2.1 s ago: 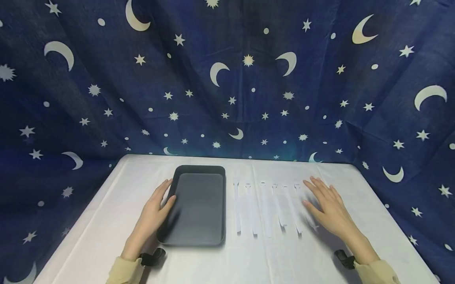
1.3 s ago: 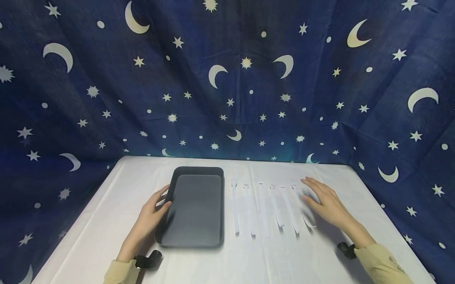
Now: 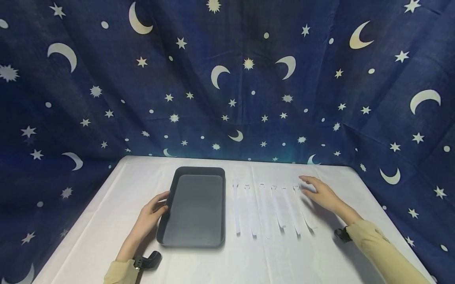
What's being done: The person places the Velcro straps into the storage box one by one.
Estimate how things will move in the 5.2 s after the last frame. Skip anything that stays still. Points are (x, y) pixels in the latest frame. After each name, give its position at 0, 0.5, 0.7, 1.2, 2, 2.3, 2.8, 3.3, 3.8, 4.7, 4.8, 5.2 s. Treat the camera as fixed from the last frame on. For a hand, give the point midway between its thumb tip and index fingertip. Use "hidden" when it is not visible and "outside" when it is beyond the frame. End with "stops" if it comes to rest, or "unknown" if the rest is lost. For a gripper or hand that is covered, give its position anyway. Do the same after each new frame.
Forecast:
white Velcro strap: (303, 208) (303, 208) (303, 208) (303, 208) (302, 209) (303, 209) (303, 207) (304, 207) (309, 208) (314, 207) (317, 206) (310, 199)
right hand: (304, 184) (300, 185) (299, 186) (301, 185) (300, 187) (301, 187) (303, 184) (307, 183) (312, 180) (321, 176) (323, 174) (318, 168)

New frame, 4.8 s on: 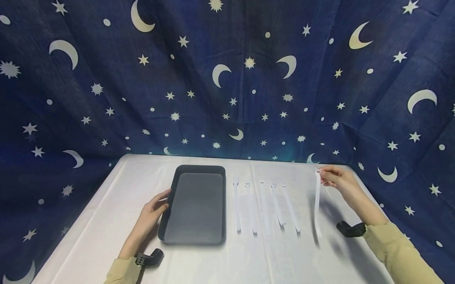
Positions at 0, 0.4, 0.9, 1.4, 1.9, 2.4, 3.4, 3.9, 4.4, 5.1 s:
white Velcro strap: (317, 204) (310, 197) (290, 196) (270, 196) (249, 195) (232, 194) (203, 194) (194, 197) (186, 198) (179, 200)
right hand: (322, 172) (317, 166) (298, 164) (279, 163) (259, 161) (241, 161) (210, 162) (201, 166) (193, 170) (187, 173)

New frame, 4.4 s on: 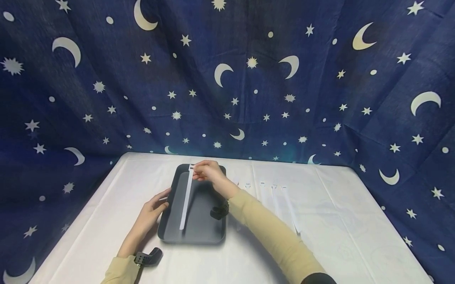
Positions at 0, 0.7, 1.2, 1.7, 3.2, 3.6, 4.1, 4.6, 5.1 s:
white Velcro strap: (187, 197) (180, 199) (178, 201) stops
right hand: (194, 169) (187, 172) (186, 176) (184, 179) (185, 180) (196, 177) (214, 173) (240, 170) (260, 171)

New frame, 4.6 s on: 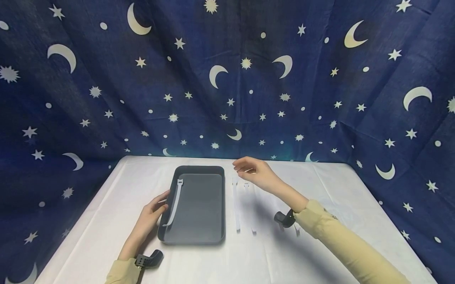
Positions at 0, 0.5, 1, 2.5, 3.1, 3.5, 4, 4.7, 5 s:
right hand: (236, 170) (257, 171) (274, 174) (288, 181) (286, 183) (286, 183) (286, 183) (287, 184) (292, 182)

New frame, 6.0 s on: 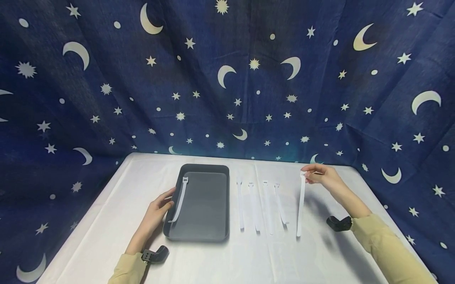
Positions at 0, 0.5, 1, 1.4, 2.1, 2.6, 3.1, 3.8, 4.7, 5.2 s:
white Velcro strap: (301, 204) (299, 198) (287, 196) (271, 194) (241, 192) (219, 192) (202, 193) (191, 198) (187, 201) (187, 202)
right hand: (306, 173) (303, 166) (292, 163) (277, 160) (247, 158) (226, 158) (209, 161) (198, 169) (192, 176) (194, 178)

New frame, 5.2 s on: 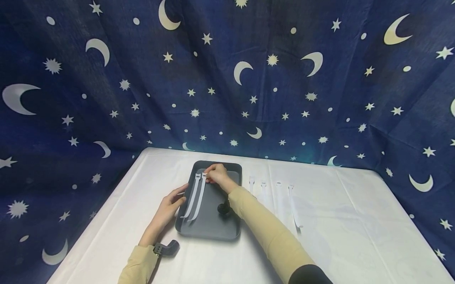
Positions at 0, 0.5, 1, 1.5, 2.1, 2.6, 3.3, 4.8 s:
right hand: (207, 175) (208, 174) (213, 172) (221, 168) (241, 166) (261, 168) (287, 176) (297, 183)

